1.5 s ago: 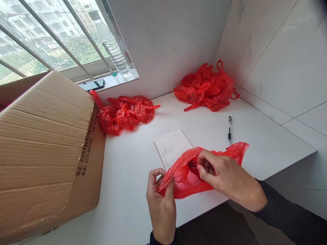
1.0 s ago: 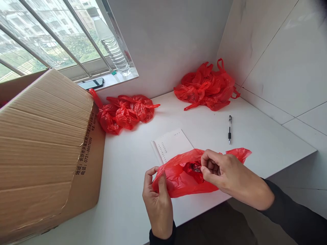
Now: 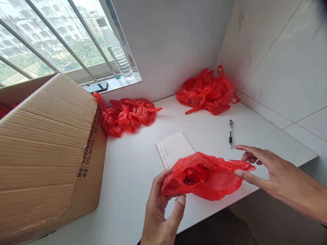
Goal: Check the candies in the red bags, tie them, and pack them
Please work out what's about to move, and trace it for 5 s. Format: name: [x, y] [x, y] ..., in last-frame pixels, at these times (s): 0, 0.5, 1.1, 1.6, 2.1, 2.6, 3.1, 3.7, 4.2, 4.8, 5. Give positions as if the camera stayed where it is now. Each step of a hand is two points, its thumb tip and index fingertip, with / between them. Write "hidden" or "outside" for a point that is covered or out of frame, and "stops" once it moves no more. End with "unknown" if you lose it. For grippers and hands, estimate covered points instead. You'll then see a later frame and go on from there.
red plastic bag of candies: [202, 177] [197, 174] [183, 166] [184, 166] [186, 172] [185, 171] [195, 181] [188, 184] [180, 173] [196, 185] [191, 182]
left hand: [182, 189]/[172, 172] [154, 183]/[158, 175] [142, 174]/[152, 170] [139, 174]/[148, 170] [136, 174]/[145, 172] [143, 176]/[150, 168] [181, 170]/[185, 167] [170, 174]/[176, 171] [133, 175]/[137, 176] [160, 169]/[172, 176] [190, 175]/[186, 161]
right hand: [239, 170]/[236, 150] [239, 151]/[234, 146] [218, 151]/[216, 148] [218, 156]/[221, 159] [227, 150]/[223, 144] [228, 152]/[224, 151] [184, 195]/[180, 177] [194, 179]/[184, 174] [228, 138]/[219, 147] [226, 146]/[226, 163] [210, 166]/[208, 183]

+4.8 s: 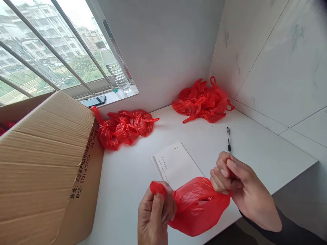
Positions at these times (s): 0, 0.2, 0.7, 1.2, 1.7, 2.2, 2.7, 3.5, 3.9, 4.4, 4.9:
red plastic bag of candies: [197, 206] [192, 203] [185, 209] [190, 206] [184, 196] [188, 207] [184, 203] [185, 203] [184, 199] [185, 193] [181, 191]
left hand: [158, 189]/[172, 196] [190, 194]/[185, 177] unknown
right hand: [224, 160]/[226, 179] [209, 185]/[208, 203] [179, 241]/[169, 233] [194, 191]/[185, 192] [207, 209]/[180, 184] [196, 209]/[181, 192] [193, 188]/[192, 194] [196, 182]/[202, 192] [202, 167]/[207, 176] [202, 163]/[207, 175] [194, 190]/[191, 182]

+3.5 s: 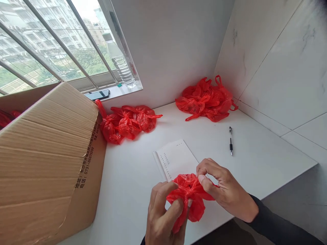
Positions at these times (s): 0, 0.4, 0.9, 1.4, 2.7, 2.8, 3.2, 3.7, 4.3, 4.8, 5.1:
red plastic bag of candies: [189, 196] [188, 193] [189, 187] [184, 185] [189, 183] [191, 184] [196, 187] [193, 192] stops
left hand: [181, 201]/[185, 214] [174, 206]/[176, 220] [175, 194]/[175, 209] [173, 198]/[180, 181] [174, 180]/[174, 177] [177, 180]/[178, 176] [188, 181]/[189, 172] [195, 188]/[197, 179] [183, 176]/[193, 180] [198, 189]/[195, 191] [185, 188]/[190, 180]
right hand: [201, 177]/[206, 187] [206, 163]/[210, 172] [207, 159]/[211, 171] [197, 185]/[194, 178] [203, 173]/[203, 174] [202, 173]/[201, 175] [201, 177]/[197, 178] [197, 184]/[193, 186] [200, 193]/[199, 195] [198, 194]/[190, 177] [197, 181]/[188, 175]

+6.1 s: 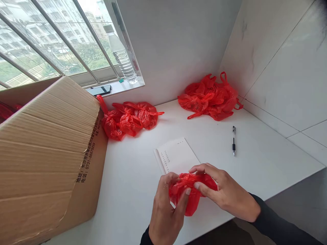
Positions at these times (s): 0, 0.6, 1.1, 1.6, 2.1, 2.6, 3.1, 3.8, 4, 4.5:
red plastic bag of candies: [190, 191] [191, 189] [196, 192] [194, 192] [197, 195] [192, 191] [185, 182] [181, 184] [180, 184] [178, 172]
left hand: [181, 187]/[181, 178] [188, 181]/[186, 164] [191, 179]/[200, 189] [191, 179]/[196, 184] [184, 192]/[198, 184] [180, 189]/[187, 194] [166, 186]/[162, 196] [170, 191]/[178, 179] [163, 185]/[172, 179] [161, 177]/[160, 179]
right hand: [197, 183]/[191, 176] [196, 180]/[191, 181] [196, 177]/[194, 172] [201, 192]/[199, 190] [199, 177]/[187, 173] [199, 179]/[199, 185] [205, 174]/[204, 181] [192, 186]/[185, 183] [194, 179]/[185, 179] [195, 160]/[193, 164]

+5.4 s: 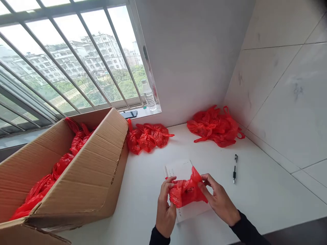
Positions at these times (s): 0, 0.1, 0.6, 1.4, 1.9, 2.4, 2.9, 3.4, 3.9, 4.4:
red plastic bag of candies: [188, 191] [190, 191] [184, 190] [183, 182] [184, 187] [186, 193] [187, 196] [186, 192] [179, 180] [181, 181]
left hand: [176, 190]/[179, 184] [181, 189]/[182, 183] [173, 175]/[173, 175] [183, 176]/[184, 169] [181, 172]/[182, 190] [189, 189]/[185, 187] [180, 190]/[185, 183] [178, 187]/[183, 179] [167, 180]/[172, 188] [179, 180]/[179, 185]
right hand: [200, 182]/[199, 183] [200, 181]/[199, 184] [195, 173]/[195, 172] [185, 175]/[184, 177] [186, 172]/[185, 174] [187, 188]/[183, 179] [188, 181]/[182, 182] [191, 180]/[191, 185] [194, 185]/[195, 191] [189, 201]/[191, 205]

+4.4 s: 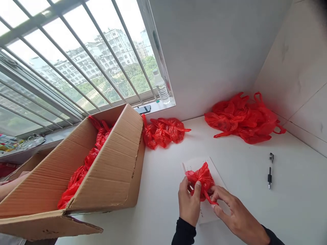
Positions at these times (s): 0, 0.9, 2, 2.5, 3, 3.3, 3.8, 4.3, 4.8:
red plastic bag of candies: [201, 180] [187, 162] [153, 148] [146, 162] [77, 143] [158, 155] [145, 146] [149, 146] [149, 146]
red plastic bag of candies: hidden hidden hidden hidden hidden hidden hidden [216, 115] [205, 161]
left hand: [200, 179]/[199, 183] [189, 163]/[186, 165] [153, 146]/[151, 146] [135, 161]/[137, 154] [69, 145]/[69, 142] [146, 155]/[147, 149] [151, 152]/[147, 147] [158, 165]/[155, 158] [182, 165]/[184, 156]
right hand: [213, 203]/[215, 206] [196, 182]/[196, 182] unknown

